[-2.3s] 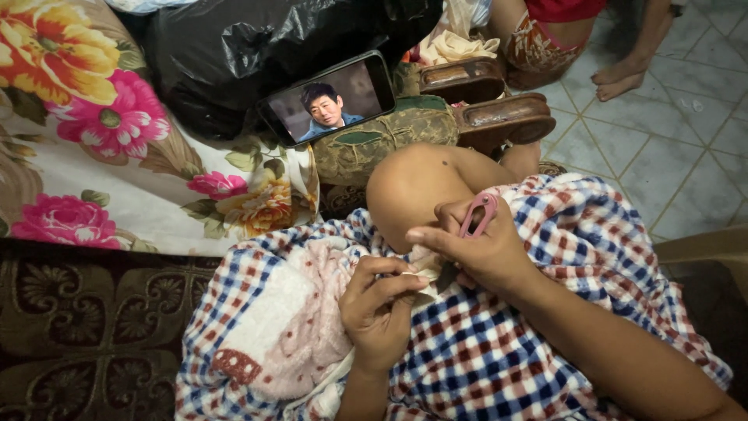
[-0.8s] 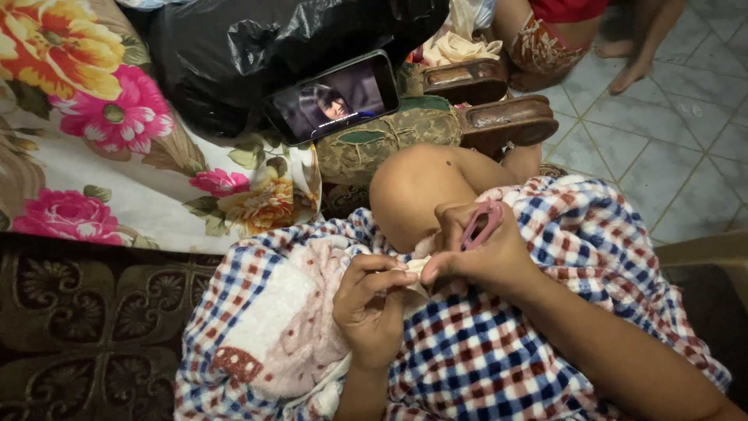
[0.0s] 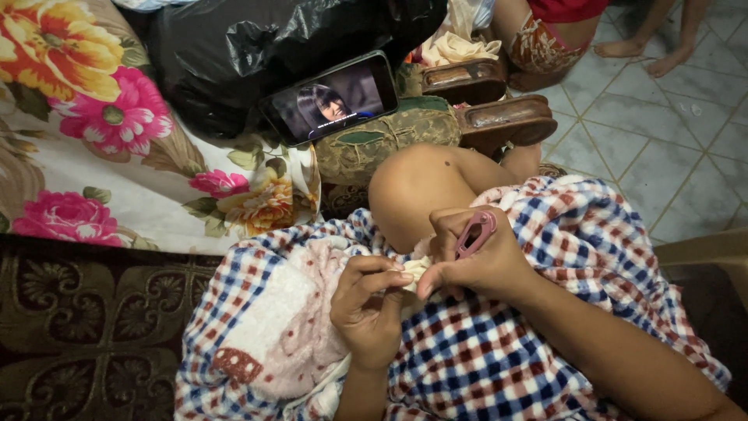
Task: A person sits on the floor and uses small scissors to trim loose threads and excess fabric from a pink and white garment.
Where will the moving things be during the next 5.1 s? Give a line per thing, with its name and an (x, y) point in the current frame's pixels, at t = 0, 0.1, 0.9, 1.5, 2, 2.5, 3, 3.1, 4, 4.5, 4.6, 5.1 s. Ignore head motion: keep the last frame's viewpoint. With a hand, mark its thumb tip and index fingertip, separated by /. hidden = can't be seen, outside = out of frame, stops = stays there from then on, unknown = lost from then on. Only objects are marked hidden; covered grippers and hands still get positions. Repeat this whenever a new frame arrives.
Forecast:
pink thread snips: (471, 239) (472, 239) (472, 243) (470, 249) (470, 252) (463, 263) (461, 268) (461, 268) (456, 255) (457, 266) (456, 268) (455, 274)
left hand: (411, 283)/(407, 281) (410, 283)/(407, 281) (404, 282)/(402, 279) (400, 281)/(396, 279) (397, 281)/(392, 279) (391, 279)/(388, 280) (392, 280)/(387, 279) (392, 280)/(387, 279) (378, 279)/(372, 277) (369, 279)/(364, 279) stops
right hand: (417, 296)/(448, 277) (419, 294)/(453, 274) (422, 305)/(453, 280) (423, 311)/(453, 278) (428, 314)/(453, 283) (424, 328)/(450, 293) (428, 334)/(449, 289) (426, 334)/(449, 292) (435, 303)/(438, 266) (406, 293)/(435, 290) (405, 297)/(435, 291) (404, 318)/(433, 298)

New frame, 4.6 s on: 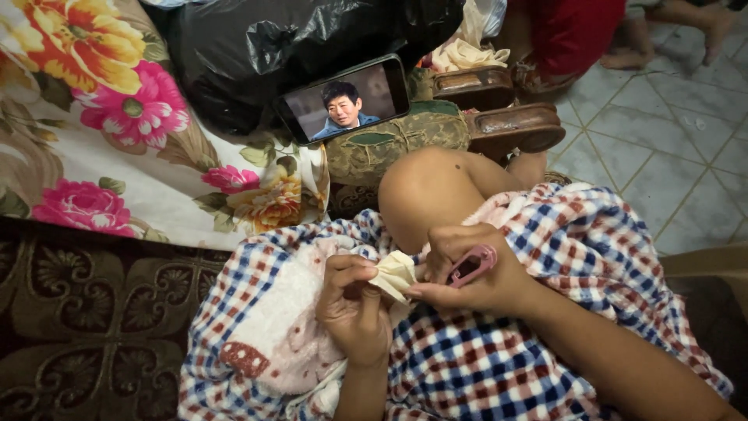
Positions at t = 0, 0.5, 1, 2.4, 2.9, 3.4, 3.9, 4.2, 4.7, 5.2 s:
pink thread snips: (466, 269) (466, 274) (466, 273) (626, 321) (713, 311) outside (659, 227) (652, 232) (610, 233) (605, 245)
checkered and pink fleece garment with cream trim: (457, 330) (457, 330) (457, 330) (492, 306) (521, 308) (513, 319) (566, 343) (546, 336) (528, 322) (532, 321)
left hand: (379, 277)/(374, 277) (379, 278)/(374, 277) (375, 276)/(370, 277) (439, 343)/(424, 308) (520, 382)/(494, 362) (434, 351)/(424, 323) (579, 320)/(592, 305) (553, 299)/(569, 283) (475, 287)/(497, 276) (496, 287)/(507, 284)
right hand: (415, 295)/(445, 291) (414, 316)/(443, 297) (416, 320)/(443, 295) (627, 335)/(610, 314) unknown

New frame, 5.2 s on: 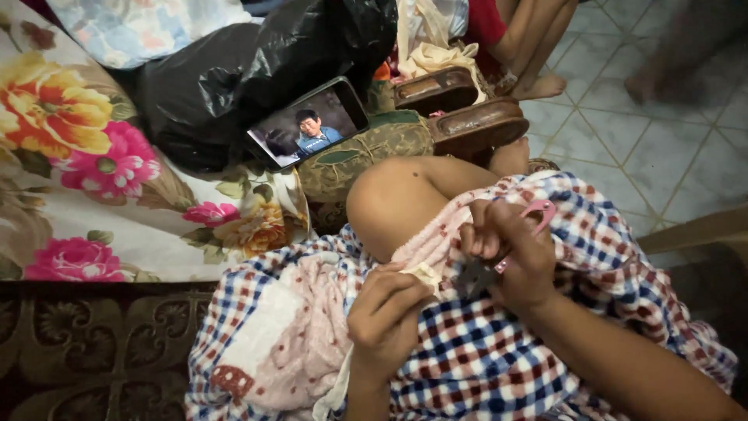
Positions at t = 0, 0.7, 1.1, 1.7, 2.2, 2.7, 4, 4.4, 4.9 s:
pink thread snips: (510, 246) (486, 253) (486, 252) (494, 245) (489, 256) (490, 255) (476, 272) (472, 281) (468, 279)
checkered and pink fleece garment with cream trim: (458, 325) (450, 326) (448, 327) (447, 326) (445, 328) (445, 330) (434, 335) stops
left hand: (426, 296)/(431, 293) (418, 300)/(421, 297) (418, 299)/(418, 299) (412, 301)/(415, 299) (412, 299)/(412, 301) (409, 301)/(410, 301) (399, 303)/(394, 302) stops
right hand: (498, 209)/(493, 249) (429, 274)/(462, 281) (428, 278)/(463, 282) (433, 277)/(467, 276) (435, 306)/(463, 284) (439, 309)/(463, 285) (442, 328)/(457, 292) (443, 343)/(451, 301) (449, 341)/(452, 298)

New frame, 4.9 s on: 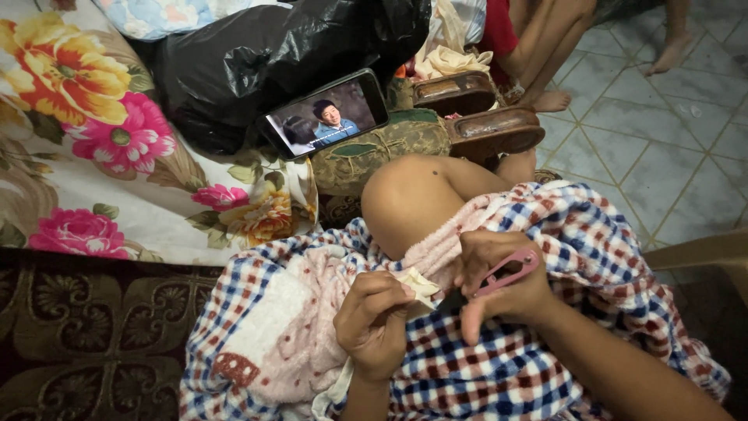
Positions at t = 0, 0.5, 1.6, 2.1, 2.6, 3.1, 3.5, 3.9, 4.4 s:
pink thread snips: (494, 277) (492, 270) (492, 282) (490, 287) (485, 289) (480, 285) (487, 283) stops
left hand: (415, 297)/(411, 297) (408, 295)/(408, 296) (400, 294)/(397, 296) (399, 295)/(395, 296) (394, 296)/(389, 296) (388, 294)/(384, 298) (389, 295)/(382, 297) (389, 294)/(382, 296) (382, 292)/(377, 295)
right hand: (475, 338)/(476, 296) (490, 309)/(471, 278) (441, 317)/(468, 300) (444, 329)/(468, 305) (448, 333)/(466, 305) (481, 303)/(463, 293) (445, 296)/(470, 295) (442, 301)/(473, 297) (452, 317)/(475, 295)

